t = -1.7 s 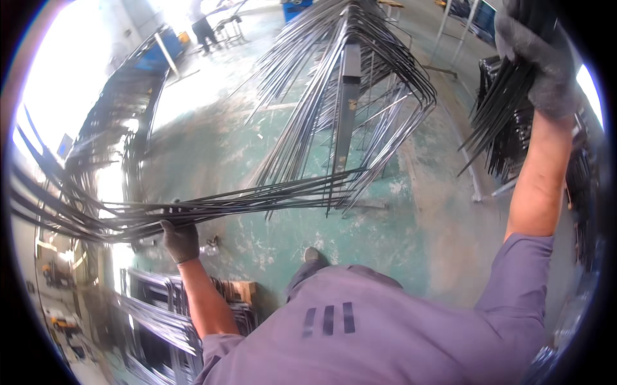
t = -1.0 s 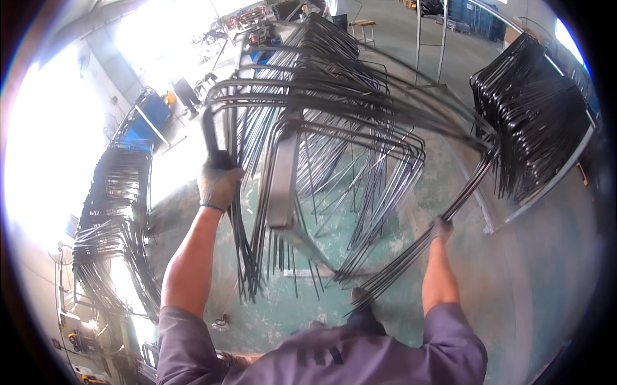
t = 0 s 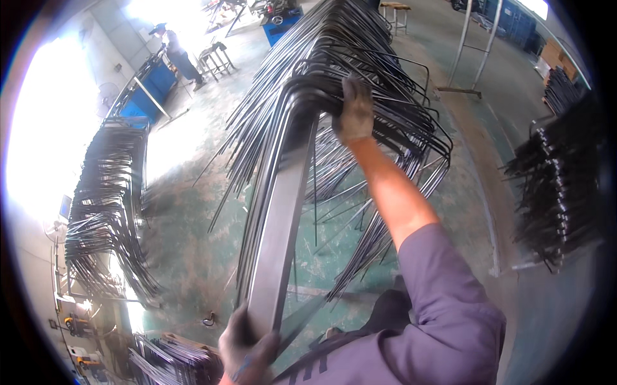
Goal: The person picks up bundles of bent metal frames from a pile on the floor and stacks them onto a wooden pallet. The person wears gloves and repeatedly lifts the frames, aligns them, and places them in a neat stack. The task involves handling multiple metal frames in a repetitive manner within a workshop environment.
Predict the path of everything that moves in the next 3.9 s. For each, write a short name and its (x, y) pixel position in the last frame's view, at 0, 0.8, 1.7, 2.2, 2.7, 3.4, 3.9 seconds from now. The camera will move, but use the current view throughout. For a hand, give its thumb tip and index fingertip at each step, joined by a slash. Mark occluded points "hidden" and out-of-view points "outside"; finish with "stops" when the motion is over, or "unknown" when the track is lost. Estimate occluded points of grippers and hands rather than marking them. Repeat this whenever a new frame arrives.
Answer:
bundle of U-shaped metal frames: (352, 104) (351, 46) (262, 121) stops
left hand: (270, 328)/(253, 305) (227, 338)/(224, 332) outside outside outside outside outside
right hand: (339, 108)/(345, 79) (330, 61)/(333, 44) (348, 323)/(351, 314) (200, 384)/(198, 377) outside/(184, 381) outside outside

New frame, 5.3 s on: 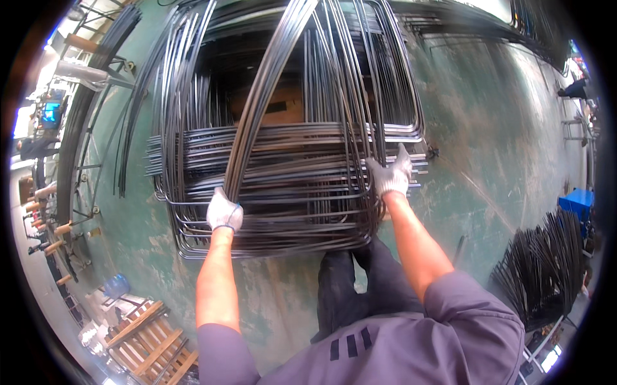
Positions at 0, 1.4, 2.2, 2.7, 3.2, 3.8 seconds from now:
bundle of U-shaped metal frames: (280, 241) (279, 242) (284, 258) (292, 314) (305, 324) (321, 357)
bundle of U-shaped metal frames: (265, 87) (262, 126) (266, 117) (269, 116) (278, 134) (278, 134)
left hand: (231, 205)/(225, 197) (251, 201)/(243, 193) (248, 207)/(239, 199) (247, 208)/(236, 198) (286, 320)/(278, 313) (310, 381)/(309, 373)
right hand: (370, 162)/(404, 145) (326, 245)/(320, 238) (329, 276)/(327, 274) (331, 329)/(330, 324) (351, 337)/(348, 333) (358, 377)/(356, 372)

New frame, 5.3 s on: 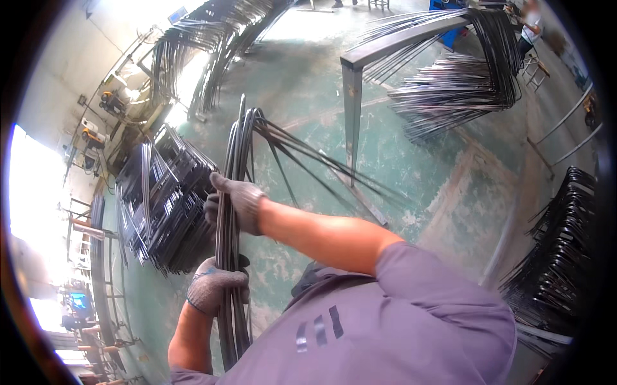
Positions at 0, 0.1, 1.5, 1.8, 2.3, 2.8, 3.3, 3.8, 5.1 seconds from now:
bundle of U-shaped metal frames: (229, 236) (230, 228) (391, 67) (411, 66) (415, 68) (410, 61) (449, 75) (502, 81) (299, 68)
left hand: (244, 277)/(245, 265) (243, 268)/(243, 256) (411, 101)/(397, 93) (431, 112)/(420, 106) (451, 114)/(439, 110) (441, 90)/(427, 82) (475, 99)/(466, 95) (520, 114)/(512, 116) (238, 327)/(239, 327)
right hand: (215, 176)/(214, 193) (210, 169)/(213, 183) (388, 33)/(389, 38) (405, 31)/(405, 36) (415, 24)/(417, 30) (418, 23)/(414, 37) (448, 29)/(442, 34) (492, 64)/(492, 68) (228, 233)/(230, 225)

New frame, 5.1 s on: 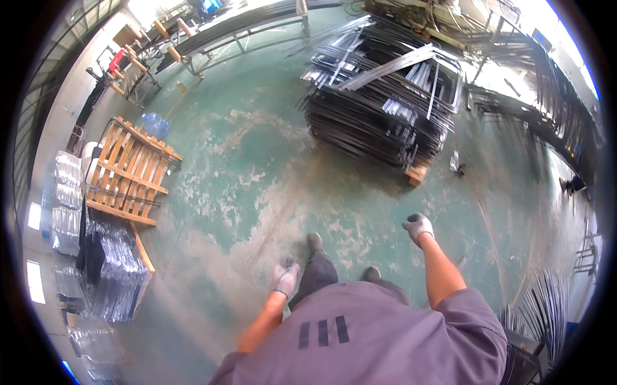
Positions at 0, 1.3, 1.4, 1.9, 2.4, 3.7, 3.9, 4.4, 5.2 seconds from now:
bundle of U-shaped metal frames: (390, 65) (390, 65) (390, 65) (390, 65) (390, 65) (392, 31) (388, 31) (378, 31) (367, 27)
left hand: (299, 268)/(296, 263) (216, 87)/(217, 90) (219, 76)/(220, 78) (241, 38)/(242, 40) (274, 19)/(276, 21) (381, 24)/(379, 28) (385, 29)/(379, 33) (364, 25)/(368, 30) (353, 24)/(356, 28)
right hand: (403, 225)/(409, 221) (267, 64)/(273, 64) (274, 65)/(281, 66) (284, 81)/(290, 86) (315, 35)/(320, 37) (351, 33)/(354, 35) (345, 26)/(355, 29) (340, 26)/(350, 29) (324, 34)/(337, 38)

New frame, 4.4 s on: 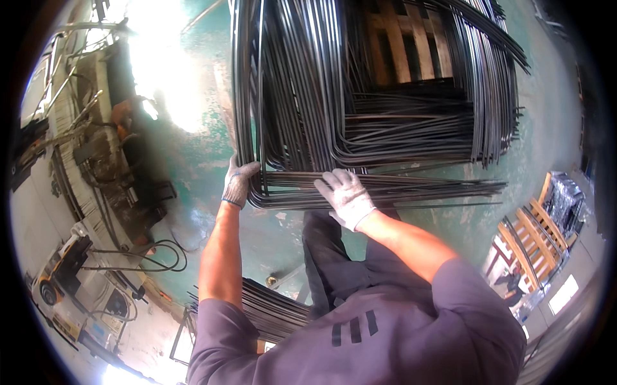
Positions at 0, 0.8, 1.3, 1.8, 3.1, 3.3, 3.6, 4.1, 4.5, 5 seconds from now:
bundle of U-shaped metal frames: (247, 116) (259, 152) (252, 154) (331, 216) (582, 176) (591, 173) hidden hidden hidden hidden
left hand: (257, 164)/(251, 152) (280, 192)/(277, 178) (307, 243)/(304, 232) (362, 321)/(379, 287) unknown
right hand: (333, 206)/(323, 179) (380, 215)/(375, 180) (411, 225)/(401, 214) (472, 264)/(461, 250) (577, 229)/(576, 223) (583, 219)/(581, 216) (592, 197)/(590, 196) unknown

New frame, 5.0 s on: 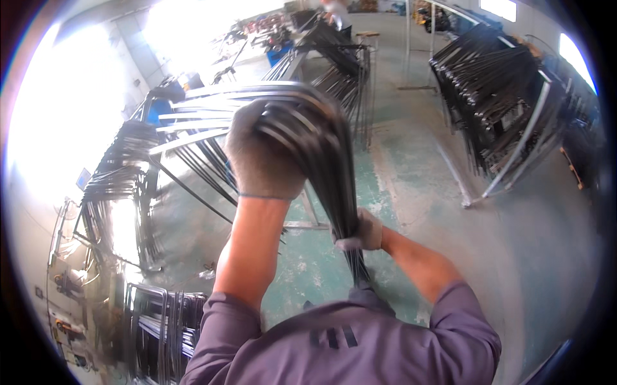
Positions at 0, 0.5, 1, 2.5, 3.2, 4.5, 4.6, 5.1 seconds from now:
bundle of U-shaped metal frames: (289, 111) (319, 117) (336, 103) (259, 139) stops
bundle of U-shaped metal frames: hidden hidden hidden (147, 289) (143, 292) (110, 267) (107, 267) (83, 281)
left hand: (262, 106)/(290, 96) (374, 127)/(377, 126) (395, 159)/(394, 154) (251, 316)/(253, 321) (185, 320)/(188, 326) (128, 282)/(130, 283) (124, 282)/(126, 284) (86, 275)/(88, 277)
right hand: (343, 248)/(337, 239) (350, 194)/(358, 188) (328, 97)/(320, 88) (213, 267)/(213, 260) (170, 305)/(175, 300) (136, 308)/(141, 306) (132, 311)/(137, 309) (127, 320)/(123, 314)

